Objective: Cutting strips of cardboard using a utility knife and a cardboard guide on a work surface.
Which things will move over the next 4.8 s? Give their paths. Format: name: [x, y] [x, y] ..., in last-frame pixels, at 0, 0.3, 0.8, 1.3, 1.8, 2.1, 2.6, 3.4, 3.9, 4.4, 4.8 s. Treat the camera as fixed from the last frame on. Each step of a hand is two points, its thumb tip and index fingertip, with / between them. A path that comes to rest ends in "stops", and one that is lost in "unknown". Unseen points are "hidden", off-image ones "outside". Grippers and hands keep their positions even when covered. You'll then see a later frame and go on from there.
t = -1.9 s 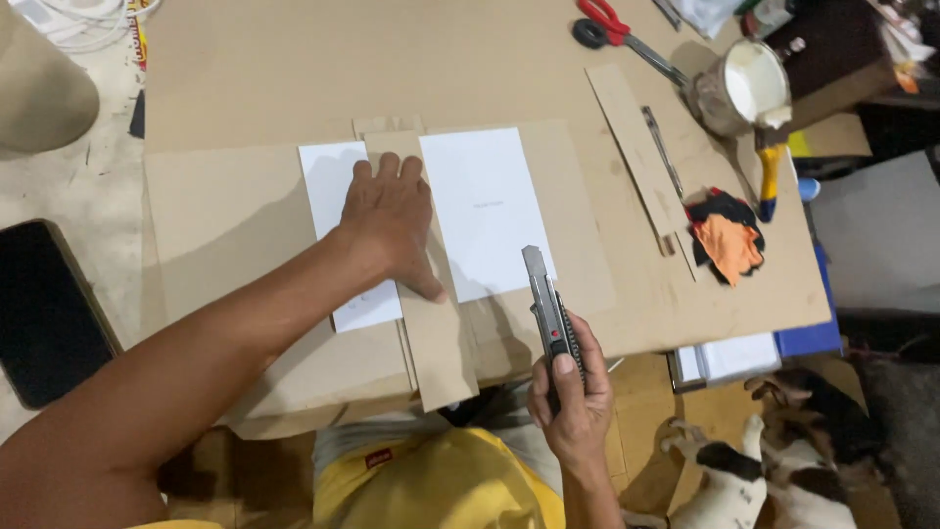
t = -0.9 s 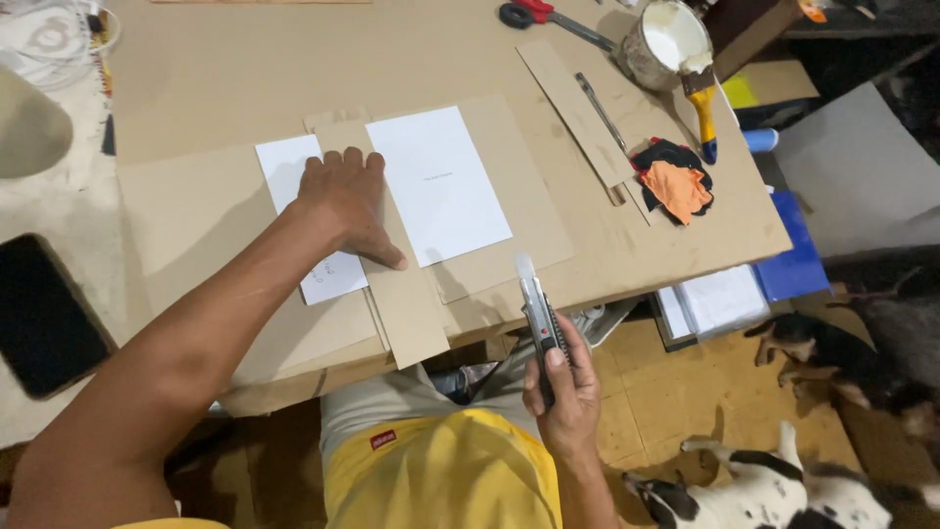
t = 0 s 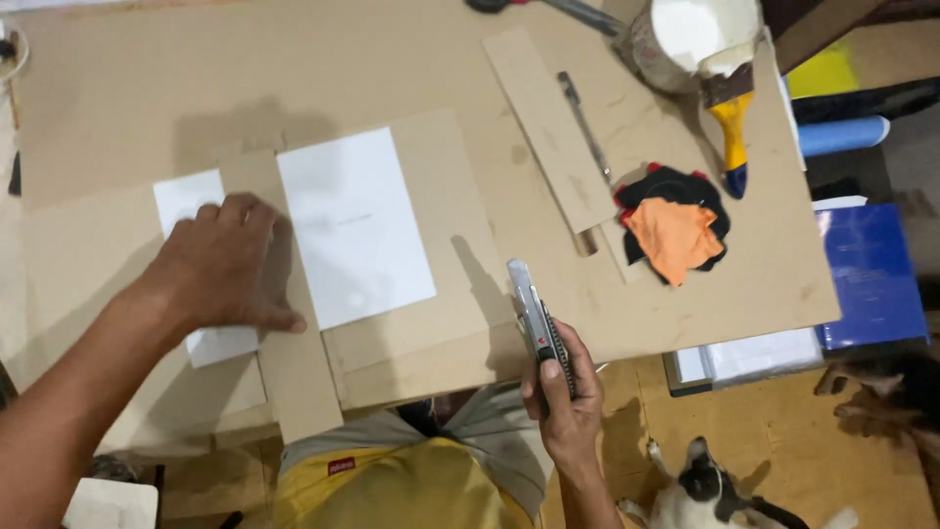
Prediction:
grey and black utility knife: [538, 328] [634, 308] outside hidden outside outside outside outside hidden outside hidden
left hand: [295, 329]/[270, 221] [297, 327]/[267, 224] [425, 285]/[403, 223] unknown
right hand: [549, 364]/[552, 324] [651, 358]/[646, 309] outside unknown

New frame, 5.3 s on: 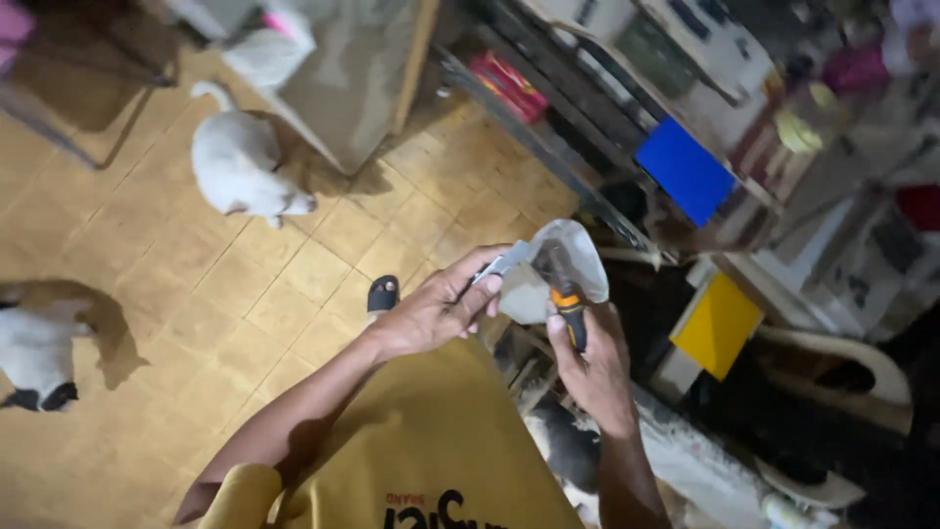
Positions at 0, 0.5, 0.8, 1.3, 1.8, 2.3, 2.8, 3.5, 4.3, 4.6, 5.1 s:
grey and black utility knife: [492, 273] [376, 296] [383, 291] [420, 267] [434, 273] [430, 265] [453, 273] [580, 270] [540, 302] [522, 313] [384, 395]
orange and black pliers: [567, 298] [455, 314] [444, 310] [465, 289] [485, 282] [481, 284] [649, 299] [725, 302] hidden hidden [523, 314]
left hand: [492, 280]/[518, 250] [371, 312]/[402, 271] [377, 304]/[407, 265] [411, 283]/[433, 278] [419, 303]/[449, 251] [408, 295]/[447, 236] [445, 297]/[467, 269] [585, 287]/[587, 279] [546, 317]/[537, 298] [526, 330]/[518, 306] [399, 405]/[388, 374]
right hand: [551, 315]/[560, 302] [470, 328]/[477, 298] [460, 325]/[470, 287] [472, 306]/[484, 276] [490, 299]/[499, 280] [484, 294]/[469, 309] [621, 299]/[624, 293] [715, 299]/[693, 307] [810, 266]/[799, 255] [744, 298]/[752, 292] [527, 286]/[526, 300]

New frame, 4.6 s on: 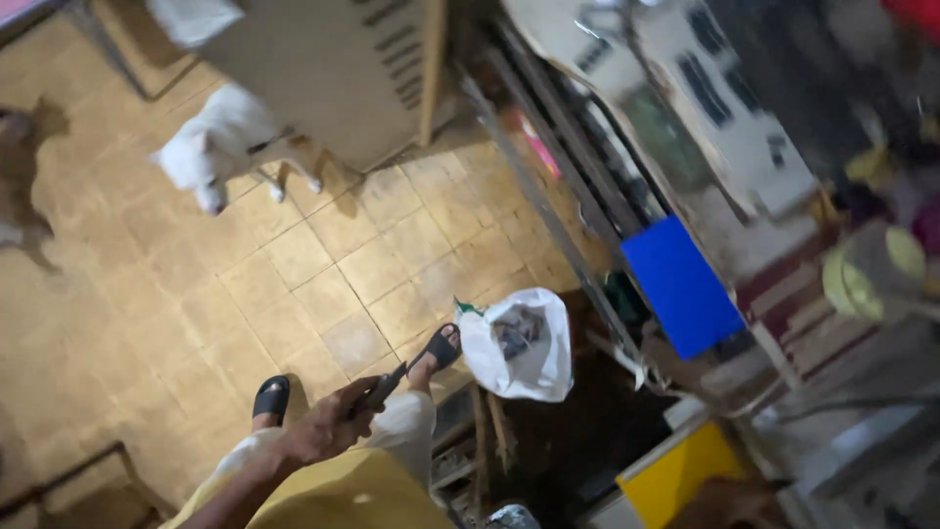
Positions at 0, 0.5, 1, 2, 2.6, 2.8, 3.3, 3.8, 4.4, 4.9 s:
grey and black utility knife: [378, 391] [139, 431] outside outside outside outside outside outside outside outside
orange and black pliers: hidden [402, 391] [125, 410] outside outside outside outside outside outside hidden
left hand: [369, 414]/[382, 380] [136, 453]/[163, 407] outside outside outside outside outside outside outside outside
right hand: [716, 474]/[732, 469] [440, 357]/[433, 372] [172, 346]/[198, 354] outside outside outside outside outside outside outside

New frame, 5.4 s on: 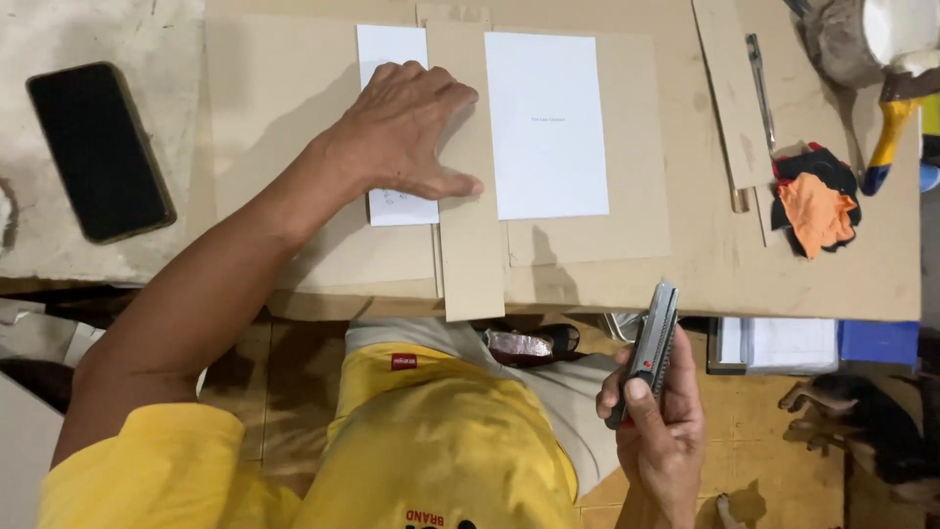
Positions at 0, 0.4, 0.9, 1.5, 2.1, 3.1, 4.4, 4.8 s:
grey and black utility knife: [646, 353] [662, 264] [673, 216] [561, 143] [513, 72] outside [503, 61] [503, 71]
left hand: [474, 189]/[468, 105] [484, 204]/[473, 99] [491, 201]/[483, 79] [490, 208]/[481, 66] [490, 207]/[481, 69] [487, 214]/[485, 79] [484, 198]/[483, 70] [483, 198]/[483, 73]
right hand: [632, 387]/[675, 323] [665, 293]/[685, 242] [667, 237]/[683, 214] [559, 175]/[584, 133] [513, 101]/[530, 57] [501, 15]/outside [502, 80]/[515, 46] [508, 98]/[517, 54]

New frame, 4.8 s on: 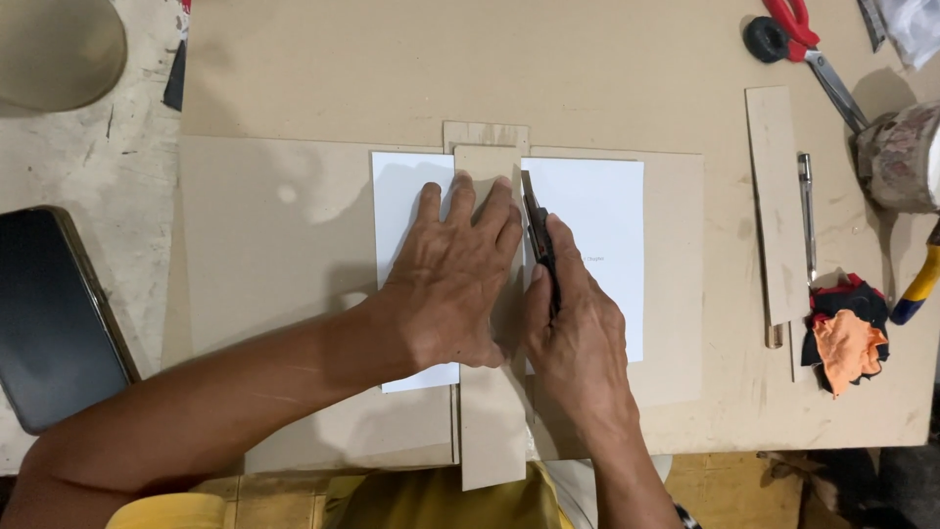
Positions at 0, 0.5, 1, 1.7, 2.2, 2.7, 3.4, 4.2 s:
grey and black utility knife: [539, 240] [539, 289] [535, 322] [535, 382] [532, 452] [574, 285] [537, 228] [537, 245]
left hand: [502, 353]/[509, 213] [495, 351]/[510, 211] [490, 360]/[511, 209] [499, 376]/[512, 206] [499, 377]/[505, 208] [498, 365]/[510, 212] [500, 366]/[511, 213] [490, 361]/[510, 215]
right hand: [544, 277]/[555, 218] [539, 331]/[555, 271] [533, 367]/[554, 307] [533, 428]/[552, 368] [524, 505]/[548, 449] [569, 339]/[593, 282] [538, 262]/[554, 208] [540, 293]/[551, 231]

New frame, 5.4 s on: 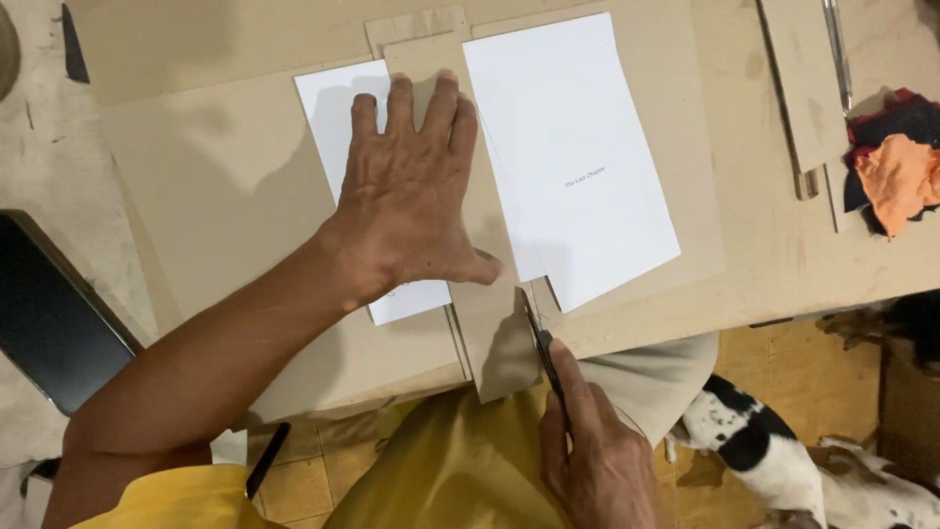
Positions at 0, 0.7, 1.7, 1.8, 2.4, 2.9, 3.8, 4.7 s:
grey and black utility knife: [545, 353] [495, 117] [492, 125] [501, 158] [538, 303] [550, 354] [523, 114] [583, 104]
left hand: [495, 283]/[460, 110] [478, 276]/[463, 107] [477, 281]/[462, 107] [463, 269]/[462, 107] [496, 283]/[465, 108] [495, 284]/[465, 109] [479, 277]/[463, 109] [484, 278]/[464, 112]
right hand: [553, 405]/[560, 342] [502, 154]/[509, 89] [507, 170]/[506, 107] [516, 201]/[510, 143] [545, 360]/[551, 290] [565, 412]/[568, 345] [518, 155]/[538, 84] [529, 178]/[605, 66]

